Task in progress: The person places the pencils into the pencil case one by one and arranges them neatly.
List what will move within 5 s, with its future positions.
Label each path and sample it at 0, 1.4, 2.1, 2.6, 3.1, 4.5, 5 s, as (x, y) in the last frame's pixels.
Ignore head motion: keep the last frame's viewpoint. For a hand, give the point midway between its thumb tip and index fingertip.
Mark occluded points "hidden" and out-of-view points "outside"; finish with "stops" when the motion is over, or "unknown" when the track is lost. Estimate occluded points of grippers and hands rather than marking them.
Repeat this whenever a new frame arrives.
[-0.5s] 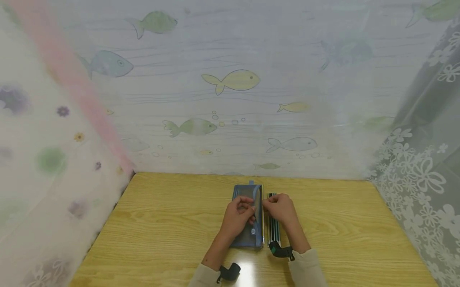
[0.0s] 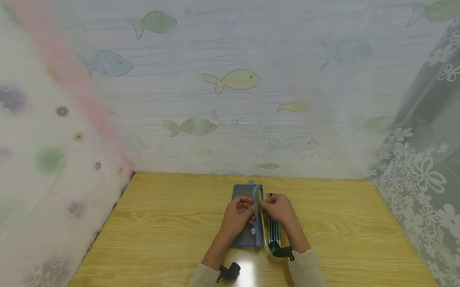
teal pencil: (277, 221) (277, 221) (277, 220) (278, 220) (280, 220) (271, 216) (268, 216)
right hand: (260, 206) (268, 204) (277, 208) (277, 212) (279, 212) (272, 208) (266, 207)

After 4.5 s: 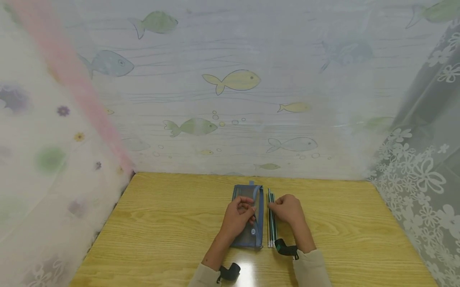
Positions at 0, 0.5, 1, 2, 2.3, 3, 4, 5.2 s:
teal pencil: (271, 217) (268, 216) (265, 216) (262, 215) (262, 216) (262, 216) (258, 216) hidden
right hand: (272, 209) (266, 207) (264, 206) (262, 206) (262, 205) (261, 204) (259, 209) (257, 205)

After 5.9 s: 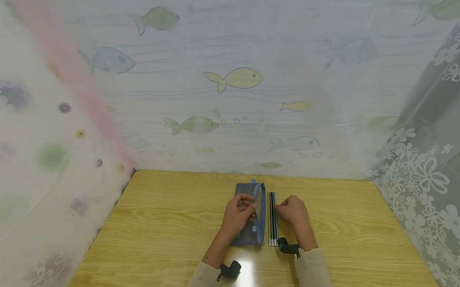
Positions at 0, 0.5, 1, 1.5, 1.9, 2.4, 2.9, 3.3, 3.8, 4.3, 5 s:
teal pencil: (276, 218) (276, 219) (277, 218) (271, 215) (269, 215) (264, 214) (263, 215) (263, 215) hidden hidden hidden
right hand: (276, 210) (276, 212) (275, 212) (272, 208) (267, 208) (264, 207) (263, 205) (262, 205) (262, 203) (271, 204) (273, 211)

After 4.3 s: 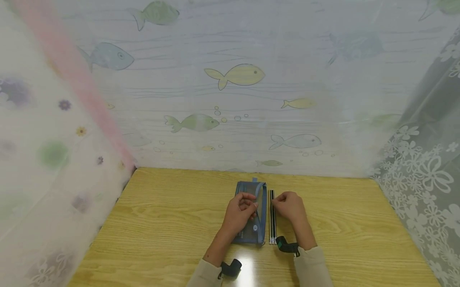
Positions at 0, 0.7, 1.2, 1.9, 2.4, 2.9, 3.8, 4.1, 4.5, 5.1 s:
black pencil: (275, 217) (275, 217) (278, 217) (278, 215) (275, 214) (271, 214) (266, 213) (264, 212) (263, 212) (260, 212)
right hand: (272, 202) (274, 209) (275, 209) (275, 209) (274, 208) (271, 206) (265, 203) (264, 201) (263, 201) (260, 202)

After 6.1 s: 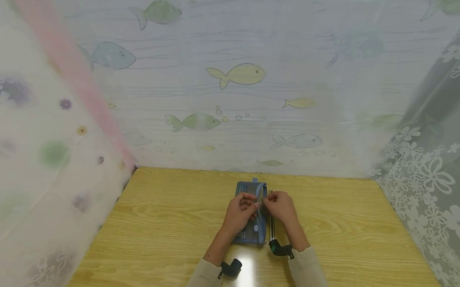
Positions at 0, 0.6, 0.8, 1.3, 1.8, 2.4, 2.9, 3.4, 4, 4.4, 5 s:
black pencil: (273, 218) (273, 218) (273, 218) (279, 217) (279, 217) (276, 216) (272, 215) (270, 214) (266, 213) (264, 213) (262, 212)
right hand: (263, 201) (271, 203) (272, 206) (276, 209) (277, 210) (275, 209) (270, 209) (267, 206) (264, 203) (263, 201) (262, 200)

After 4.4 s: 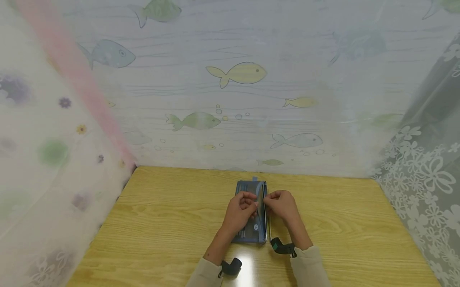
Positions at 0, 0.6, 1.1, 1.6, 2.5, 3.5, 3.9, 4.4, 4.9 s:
yellow pencil: (270, 217) (270, 217) (270, 217) (270, 217) (270, 217) (272, 215) (271, 212) (270, 208) (271, 201)
right hand: (263, 200) (262, 199) (260, 201) (264, 200) (270, 212) (271, 211) (273, 206) (269, 201) (270, 196)

